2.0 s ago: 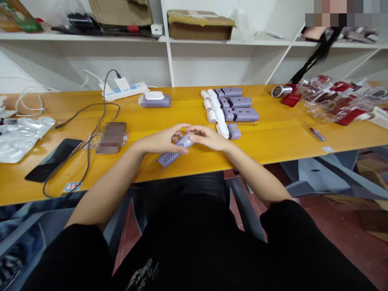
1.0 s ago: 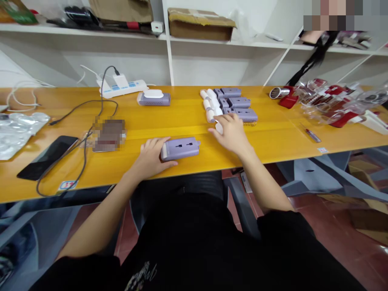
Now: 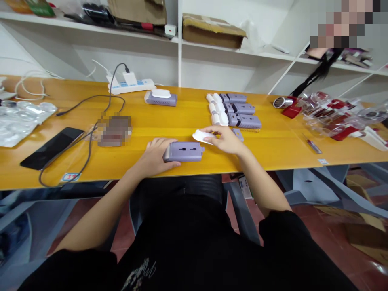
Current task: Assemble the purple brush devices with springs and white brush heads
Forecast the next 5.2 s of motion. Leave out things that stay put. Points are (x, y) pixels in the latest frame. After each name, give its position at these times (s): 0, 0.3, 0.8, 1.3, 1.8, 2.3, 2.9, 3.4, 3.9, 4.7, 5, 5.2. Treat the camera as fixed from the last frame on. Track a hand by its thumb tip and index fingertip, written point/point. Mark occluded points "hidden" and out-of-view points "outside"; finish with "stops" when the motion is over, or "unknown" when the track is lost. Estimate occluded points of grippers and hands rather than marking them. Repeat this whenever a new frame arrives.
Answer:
purple brush device body: (184, 152) (182, 155) (181, 154) (180, 155) (184, 155) (177, 145) (174, 142) stops
white oval brush head: (203, 137) (188, 148) (187, 147) (186, 147) (186, 147) (178, 137) (177, 133) stops
purple end cap: (238, 134) (238, 134) (238, 134) (238, 134) (228, 137) (218, 141) (205, 144) (206, 152) stops
metal coil spring: (250, 131) (250, 131) (250, 131) (250, 131) (250, 131) (250, 131) (247, 131) (245, 131) (217, 139) (220, 141) stops
left hand: (180, 162)/(178, 141) (180, 162)/(178, 142) (179, 162)/(178, 141) (179, 161)/(178, 141) (178, 161)/(178, 138) (172, 151)/(167, 132) (198, 155)/(203, 137) (202, 158)/(203, 149) (201, 160)/(203, 150) (202, 159)/(204, 150) (202, 158)/(206, 146) (200, 157)/(206, 146)
right hand: (203, 140)/(197, 133) (189, 150)/(179, 143) (187, 150)/(177, 140) (189, 148)/(181, 134) (229, 140)/(230, 132) (220, 148)/(218, 144) (241, 134)/(237, 126) (236, 128)/(235, 127) (215, 142)/(214, 137) (220, 144)/(215, 138) stops

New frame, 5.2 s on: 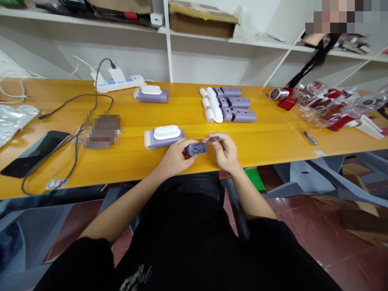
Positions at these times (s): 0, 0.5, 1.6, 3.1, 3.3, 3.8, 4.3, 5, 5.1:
purple end cap: (197, 149) (196, 149) (196, 152) (194, 154) (194, 153) (193, 154) (193, 148) (212, 135) (213, 137)
metal coil spring: (211, 140) (208, 146) (205, 149) (204, 154) (204, 155) (202, 157) (182, 136) (196, 128) (196, 130)
left hand: (194, 156)/(200, 144) (192, 157)/(198, 145) (189, 153)/(198, 147) (186, 155)/(200, 148) (186, 156)/(199, 148) (198, 161)/(202, 148) (199, 155)/(196, 146) (175, 143)/(165, 133) (166, 142)/(155, 119)
right hand: (213, 142)/(207, 136) (209, 146)/(200, 142) (208, 150)/(200, 144) (202, 159)/(197, 151) (202, 159)/(197, 153) (202, 160)/(196, 154) (196, 159)/(196, 134) (208, 144)/(212, 124) (210, 144)/(210, 125)

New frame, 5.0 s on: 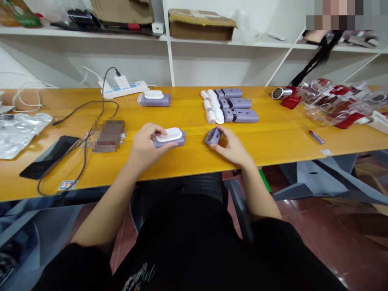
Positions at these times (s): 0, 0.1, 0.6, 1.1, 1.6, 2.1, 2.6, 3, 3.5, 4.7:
purple brush device body: (169, 141) (169, 141) (168, 143) (173, 146) (173, 146) (173, 146) (174, 146) (175, 147) (177, 147) (177, 150)
white oval brush head: (170, 134) (170, 134) (169, 135) (175, 138) (175, 139) (174, 138) (175, 137) (177, 138) (178, 139) (179, 141)
purple end cap: (213, 137) (214, 138) (209, 136) (196, 140) (195, 141) (198, 141) (198, 141) (199, 143) (198, 143) (196, 141)
metal coil spring: (196, 130) (197, 131) (195, 138) hidden hidden hidden hidden hidden hidden hidden
left hand: (177, 145)/(167, 135) (169, 144)/(157, 122) (168, 150)/(163, 133) (172, 153)/(169, 135) (173, 153)/(170, 135) (173, 152)/(171, 135) (174, 152)/(172, 136) (174, 153)/(172, 136) stops
right hand: (210, 145)/(212, 125) (211, 146)/(211, 127) (210, 145)/(203, 128) (197, 149)/(189, 131) (196, 149)/(186, 133) (198, 149)/(188, 132) (198, 149)/(189, 135) (198, 150)/(192, 140) (197, 150)/(192, 139) (196, 151)/(189, 135)

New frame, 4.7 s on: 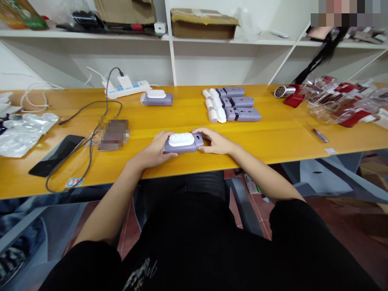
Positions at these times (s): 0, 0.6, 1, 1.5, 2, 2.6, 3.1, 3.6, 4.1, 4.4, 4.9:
purple brush device body: (180, 148) (182, 149) (180, 148) (182, 148) (182, 147) (169, 140) (153, 118) (150, 107) (156, 106) stops
white oval brush head: (181, 140) (183, 140) (182, 140) (183, 139) (181, 139) (173, 132) (157, 113) (153, 102) stops
purple end cap: (198, 140) (200, 141) (200, 143) (200, 143) (198, 141) (190, 136) (173, 118) (167, 109) stops
left hand: (177, 154)/(177, 136) (179, 154)/(177, 137) (178, 153)/(177, 136) (180, 154)/(179, 135) (179, 155)/(174, 134) (168, 146)/(164, 127) (151, 126)/(143, 116) (148, 116)/(142, 106) (151, 120)/(141, 102) (152, 117)/(143, 92) (156, 118)/(161, 101)
right hand: (198, 150)/(191, 134) (194, 155)/(189, 135) (193, 154)/(188, 133) (192, 155)/(187, 133) (191, 156)/(187, 132) (190, 146)/(185, 129) (174, 124)/(170, 113) (172, 115)/(166, 106) (174, 116)/(168, 100) (198, 103)/(194, 87) (249, 115)/(245, 111)

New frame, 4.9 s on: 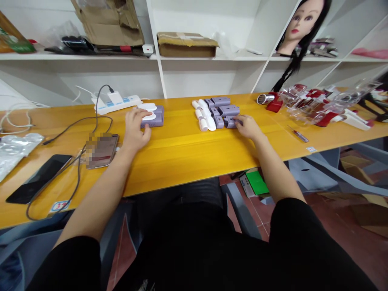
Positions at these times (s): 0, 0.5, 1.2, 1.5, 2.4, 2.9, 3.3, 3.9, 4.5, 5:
purple brush device body: (233, 122) (220, 133) (197, 154) (197, 154) (179, 151) (178, 150) (178, 151) (173, 152) stops
small white and pink roller head: (203, 124) (203, 124) (203, 124) (203, 124) (203, 125) (203, 124) (202, 124) (198, 127) (186, 120) (183, 115)
clear plastic cap: hidden hidden hidden hidden (203, 126) (202, 125) (202, 125) (197, 128) (183, 120) (181, 114)
left hand: (148, 130)/(152, 114) (151, 129)/(155, 120) (169, 140)/(172, 137) (175, 146)/(176, 139) (178, 160)/(168, 150) (179, 159)/(168, 151) (179, 158)/(168, 150) (181, 143)/(177, 132) (188, 131)/(185, 117) (186, 125)/(184, 107)

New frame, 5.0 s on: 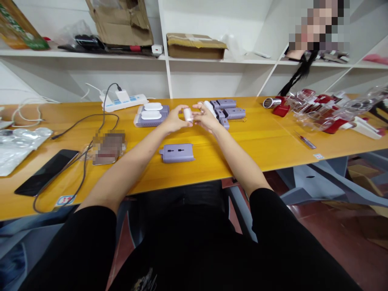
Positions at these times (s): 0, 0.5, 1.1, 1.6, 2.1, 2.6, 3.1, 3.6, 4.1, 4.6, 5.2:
small white and pink roller head: (189, 116) (194, 124) (200, 134) (197, 144) (194, 147) (192, 147) (190, 146) (189, 146) stops
clear plastic cap: (187, 115) (193, 114) (185, 131) (185, 131) (185, 131) (185, 131) (185, 131) (185, 131) (185, 131) (188, 133) (189, 145)
left hand: (191, 126)/(189, 108) (194, 127)/(198, 105) (188, 140)/(186, 123) (185, 160)/(183, 139) (186, 160)/(186, 139) (185, 159)/(186, 138) (183, 157)/(184, 140) (186, 156)/(184, 139) (185, 158)/(182, 141) (185, 159)/(182, 142) (185, 156)/(181, 139)

